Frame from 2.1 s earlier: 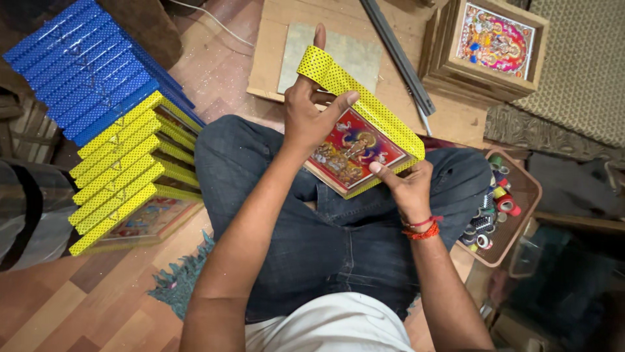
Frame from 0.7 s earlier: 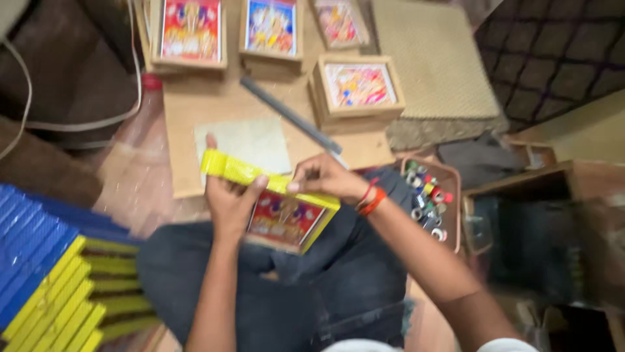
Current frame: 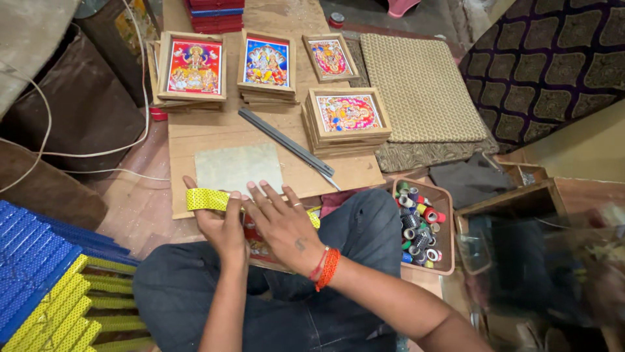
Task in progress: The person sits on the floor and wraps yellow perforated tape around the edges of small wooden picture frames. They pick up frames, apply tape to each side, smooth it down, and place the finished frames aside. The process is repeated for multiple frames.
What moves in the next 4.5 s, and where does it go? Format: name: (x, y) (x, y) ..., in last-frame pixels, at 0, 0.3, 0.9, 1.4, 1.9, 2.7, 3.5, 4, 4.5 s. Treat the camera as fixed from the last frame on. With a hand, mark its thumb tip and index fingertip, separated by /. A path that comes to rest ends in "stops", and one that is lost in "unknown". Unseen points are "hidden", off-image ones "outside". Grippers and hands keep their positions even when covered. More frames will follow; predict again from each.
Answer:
yellow-taped picture frame with red deity print: (269, 238) (274, 237) (278, 240) (276, 251) (262, 262) (265, 262) (265, 261) (276, 242) (269, 239)
roll of yellow dotted tape: (198, 199) (198, 198) (195, 207) (188, 229) (186, 242) (186, 241) (186, 239) (194, 214) (197, 214)
thin metal cutter blade: hidden hidden hidden hidden (279, 231) (291, 234) (305, 301) (313, 338) (304, 337)
left hand: (240, 196)/(189, 178) (243, 197)/(190, 178) (242, 203)/(185, 186) (237, 223)/(178, 203) (232, 238)/(175, 216) (234, 236)/(176, 215) (234, 234)/(177, 214) (242, 212)/(188, 190) (242, 209)/(187, 190)
right hand: (265, 228)/(247, 197) (331, 242)/(306, 211) (373, 345)/(364, 332) (367, 228)/(376, 195) (300, 185)/(322, 145) (328, 192)/(347, 150) (352, 184)/(376, 145) (337, 334)/(318, 323) (302, 254)/(291, 230)

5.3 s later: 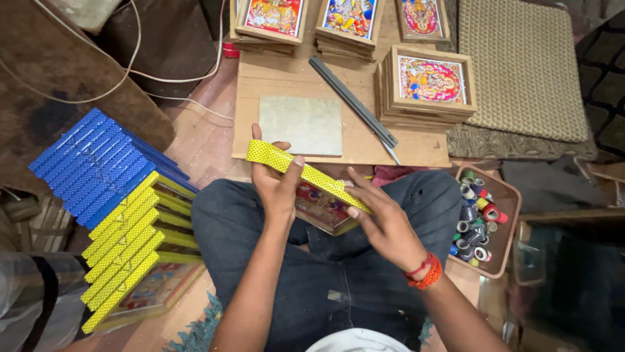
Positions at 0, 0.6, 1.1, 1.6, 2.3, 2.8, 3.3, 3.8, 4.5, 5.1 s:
yellow-taped picture frame with red deity print: (323, 200) (327, 203) (316, 201) (313, 194) (316, 196) (320, 200) (326, 200) (321, 209) (323, 225) (306, 215)
roll of yellow dotted tape: (258, 152) (257, 157) (263, 156) (269, 167) (263, 174) (265, 176) (270, 178) (287, 206) (256, 226) (286, 202)
left hand: (302, 160)/(257, 129) (300, 163)/(255, 135) (300, 163)/(266, 138) (305, 187)/(267, 141) (307, 191)/(257, 149) (309, 196)/(256, 153) (315, 197)/(268, 153) (339, 225)/(282, 170) (327, 248)/(249, 187) (327, 227)/(295, 164)
right hand: (351, 212)/(346, 188) (360, 220)/(363, 194) (340, 206)/(330, 175) (312, 195)/(292, 167) (319, 199)/(311, 177) (336, 206)/(341, 185) (351, 208)/(358, 195) (359, 219)/(368, 204) (360, 237)/(371, 226) (342, 232)/(351, 218)

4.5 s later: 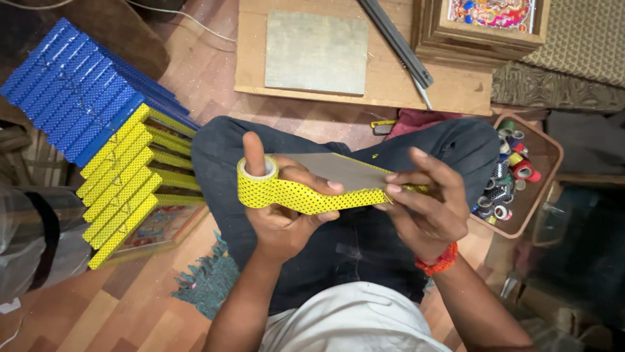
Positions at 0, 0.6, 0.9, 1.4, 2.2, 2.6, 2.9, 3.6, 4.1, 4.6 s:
yellow-taped picture frame with red deity print: (337, 183) (317, 167) (330, 155) (351, 146) (346, 137) (349, 142) (347, 141) (342, 146) (340, 148) (336, 156)
roll of yellow dotted tape: (258, 182) (295, 152) (336, 134) (312, 88) (270, 78) (270, 83) (270, 82) (270, 87) (266, 98) (256, 122)
left hand: (340, 210)/(249, 135) (341, 182)/(308, 106) (363, 172)/(357, 92) (341, 132)/(317, 96) (299, 88)/(273, 56) (300, 92)/(270, 56) (301, 91)/(270, 54) (280, 92)/(272, 54) (304, 114)/(271, 72) (285, 119)/(261, 95)
right hand: (377, 196)/(392, 186) (357, 187)/(368, 173) (367, 181)/(373, 162) (374, 158)/(384, 141) (386, 151)/(394, 132) (411, 122)/(404, 116) (408, 148)/(396, 116) (297, 110)/(318, 93) (338, 122)/(345, 123) (316, 166)/(295, 125)

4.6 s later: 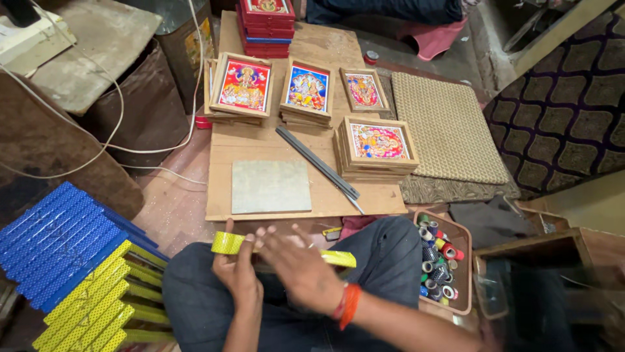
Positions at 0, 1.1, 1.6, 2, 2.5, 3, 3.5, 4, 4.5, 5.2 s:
yellow-taped picture frame with red deity print: (298, 262) (307, 263) (298, 254) (295, 262) (302, 256) (299, 250) (307, 241) stops
roll of yellow dotted tape: (226, 243) (228, 240) (227, 243) (227, 246) (232, 236) (325, 216) (250, 198) (254, 207) (257, 206) (253, 209)
left hand: (251, 237)/(230, 221) (240, 233)/(228, 220) (249, 235)/(228, 223) (249, 239)/(224, 227) (273, 230)/(235, 210) (338, 237)/(319, 225) (262, 202)/(251, 181) (276, 210)/(252, 188) (281, 213)/(253, 184) (263, 217)/(252, 186)
right hand: (283, 271)/(262, 237) (267, 261)/(259, 235) (261, 259)/(251, 237) (337, 269)/(328, 252) (340, 274)/(348, 264) (329, 246)/(335, 241) (336, 235)/(339, 227) (340, 235)/(342, 224) (350, 239)/(339, 216) (284, 223)/(294, 204)

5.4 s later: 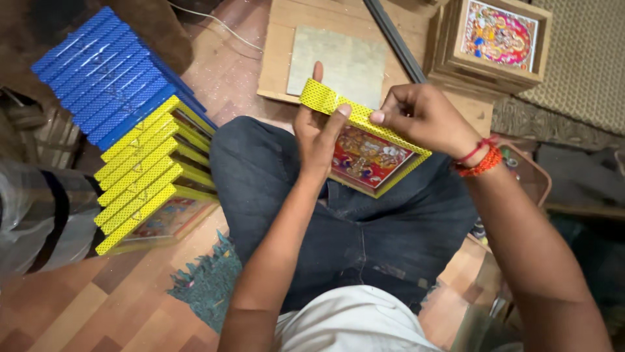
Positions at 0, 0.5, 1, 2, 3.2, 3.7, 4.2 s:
yellow-taped picture frame with red deity print: (371, 152) (369, 160) (369, 166) (363, 185) (384, 177) (410, 193) (398, 201)
roll of yellow dotted tape: (314, 95) (309, 110) (314, 116) (285, 148) (311, 126) (352, 140) (352, 138)
thin metal cutter blade: (391, 271) (391, 271) (391, 271) hidden (356, 270) (371, 270) (386, 269)
left hand: (347, 109)/(316, 68) (333, 117)/(310, 86) (336, 123)/(310, 92) (339, 163)/(300, 121) (341, 150)/(335, 111) (372, 194)/(367, 127) (362, 199)/(347, 118)
right hand: (372, 122)/(389, 128) (355, 157)/(349, 118) (425, 189)/(423, 154) (389, 153)/(349, 141) (369, 271)/(355, 260) (379, 205)/(387, 182) (368, 210)/(360, 188)

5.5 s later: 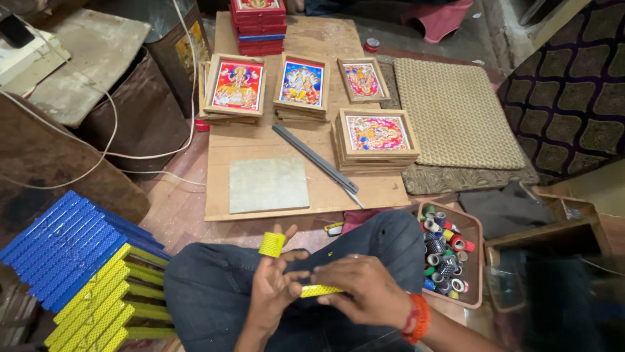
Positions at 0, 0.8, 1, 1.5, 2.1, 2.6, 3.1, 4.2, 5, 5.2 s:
yellow-taped picture frame with red deity print: (327, 290) (317, 276) (302, 255) (246, 325) (280, 345) (291, 288) outside hidden hidden hidden
roll of yellow dotted tape: (272, 244) (217, 196) stops
left hand: (298, 286)/(279, 226) (234, 191)/(216, 200) (257, 212)/(242, 214) (325, 263)/(314, 259) (326, 260)/(314, 256) (221, 318)/(223, 280) outside (189, 258)/(180, 249) (215, 256)/(210, 246) (217, 253)/(213, 245)
right hand: (324, 302)/(318, 282) (338, 281)/(331, 259) (340, 267)/(346, 247) (278, 324)/(279, 293) (299, 351)/(298, 315) (335, 254)/(331, 241) (251, 336)/(239, 310) (385, 165)/(385, 145) (378, 151)/(377, 139) (328, 127)/(323, 106)

